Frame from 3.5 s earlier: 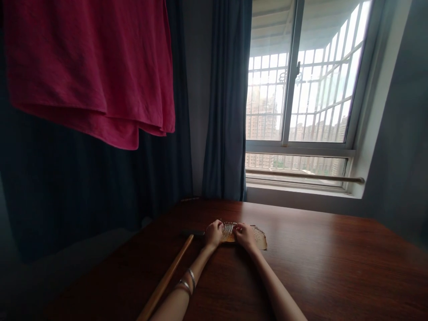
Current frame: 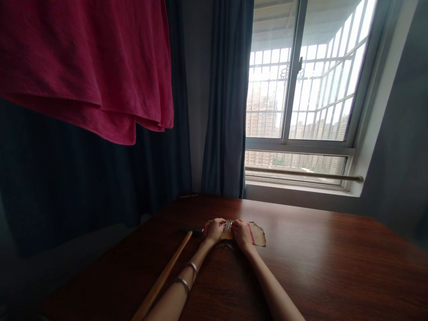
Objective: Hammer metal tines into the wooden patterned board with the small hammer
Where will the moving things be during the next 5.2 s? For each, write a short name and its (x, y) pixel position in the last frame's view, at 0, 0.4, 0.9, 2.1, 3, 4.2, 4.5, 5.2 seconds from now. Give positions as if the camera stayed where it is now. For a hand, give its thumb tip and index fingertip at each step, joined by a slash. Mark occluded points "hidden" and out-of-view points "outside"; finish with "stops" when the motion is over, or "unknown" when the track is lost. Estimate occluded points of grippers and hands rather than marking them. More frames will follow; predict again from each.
bunch of metal nails: (228, 226) (228, 226) hidden hidden (224, 245) (215, 253) (207, 256) (207, 256)
left hand: (227, 223)/(228, 224) (227, 221)/(227, 221) (227, 238)/(225, 239) (227, 225)/(229, 225) (216, 254)/(211, 251) (210, 249)/(216, 248) (208, 241)/(213, 242) (213, 221)/(218, 218)
right hand: (236, 226)/(232, 229) (236, 224)/(233, 226) (231, 236)/(234, 235) (234, 225)/(231, 226) (233, 253)/(232, 249) (233, 244)/(231, 225) (232, 242)/(233, 224) (236, 237)/(241, 220)

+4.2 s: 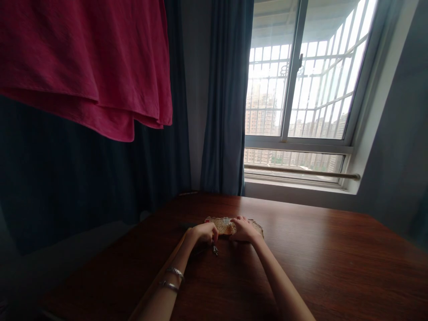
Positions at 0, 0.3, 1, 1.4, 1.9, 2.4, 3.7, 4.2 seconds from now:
brown patterned board with red stripes: (231, 228) (230, 228) (231, 227) (233, 226) (234, 226) (234, 226) (280, 254) (282, 255)
left hand: (210, 244)/(215, 244) (208, 237)/(212, 238) (213, 218)/(217, 215) (226, 215)/(228, 217) (233, 213)/(228, 218) unknown
right hand: (232, 240)/(230, 221) (231, 238)/(232, 221) (235, 233)/(240, 216) (236, 232)/(241, 216) (235, 233)/(242, 217) (235, 233)/(241, 216) (286, 238)/(285, 238) (288, 241)/(286, 242)

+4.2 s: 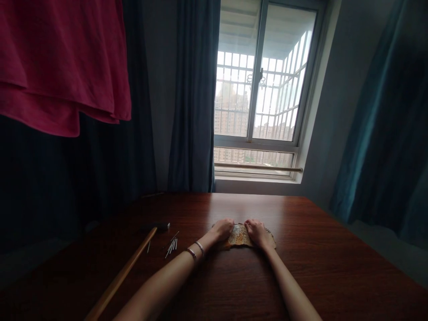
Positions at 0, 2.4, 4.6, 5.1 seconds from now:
small wooden-handled hammer: (132, 260) (132, 260) hidden (164, 241)

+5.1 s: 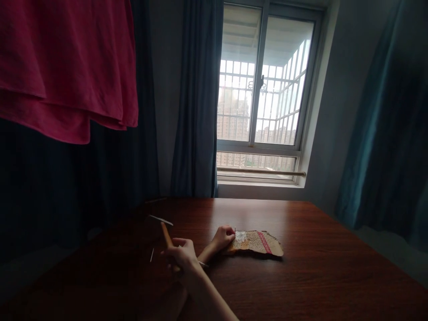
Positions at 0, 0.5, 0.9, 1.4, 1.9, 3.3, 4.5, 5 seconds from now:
small wooden-handled hammer: (171, 248) (239, 250) (251, 250) (254, 249) (252, 249) (251, 251) (251, 246) (250, 247)
right hand: (164, 254)/(173, 240) (243, 251)/(236, 259) (257, 256)/(250, 273) (256, 254)/(254, 269) (253, 254)/(252, 267) (253, 255)/(252, 269) (254, 251)/(252, 263) (253, 252)/(251, 264)

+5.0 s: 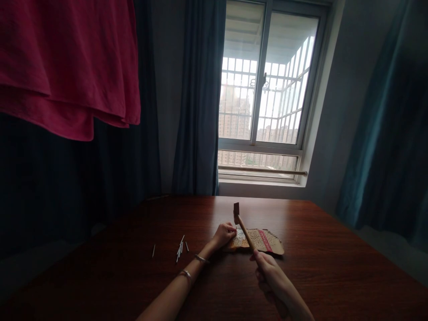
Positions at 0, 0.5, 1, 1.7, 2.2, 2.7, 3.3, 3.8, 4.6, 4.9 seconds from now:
small wooden-handled hammer: (251, 244) (251, 245) (252, 247) (251, 247) (253, 242) (251, 250) (252, 247) (255, 245) (298, 247) (298, 252)
right hand: (254, 249)/(252, 262) (255, 249)/(252, 261) (255, 250)/(253, 262) (255, 250)/(252, 262) (256, 248)/(252, 259) (255, 252)/(252, 263) (255, 251)/(251, 263) (257, 251)/(256, 260) (296, 253)/(298, 259) (298, 261)/(300, 265)

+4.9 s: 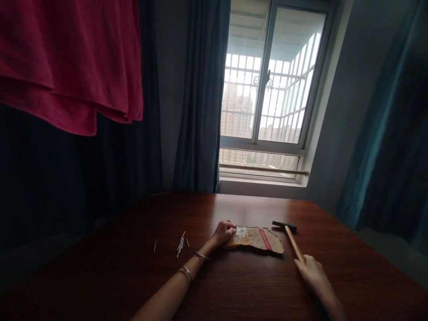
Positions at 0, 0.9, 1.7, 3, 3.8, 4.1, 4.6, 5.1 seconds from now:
single metal nail: (155, 245) (155, 245) (156, 246) (242, 242) (239, 226) stops
left hand: (233, 229)/(237, 228) (230, 223)/(234, 223) (157, 239)/(149, 242) (240, 248)/(238, 249) (229, 225)/(234, 218) (229, 225)/(234, 220) (232, 226)/(236, 222) (239, 227)/(237, 226)
right hand: (297, 260)/(299, 264) (295, 260)/(302, 268) (295, 260)/(302, 267) (240, 242)/(237, 245) (241, 224)/(238, 223) (241, 225)/(238, 225) (241, 228)/(237, 228) (240, 228)/(237, 230)

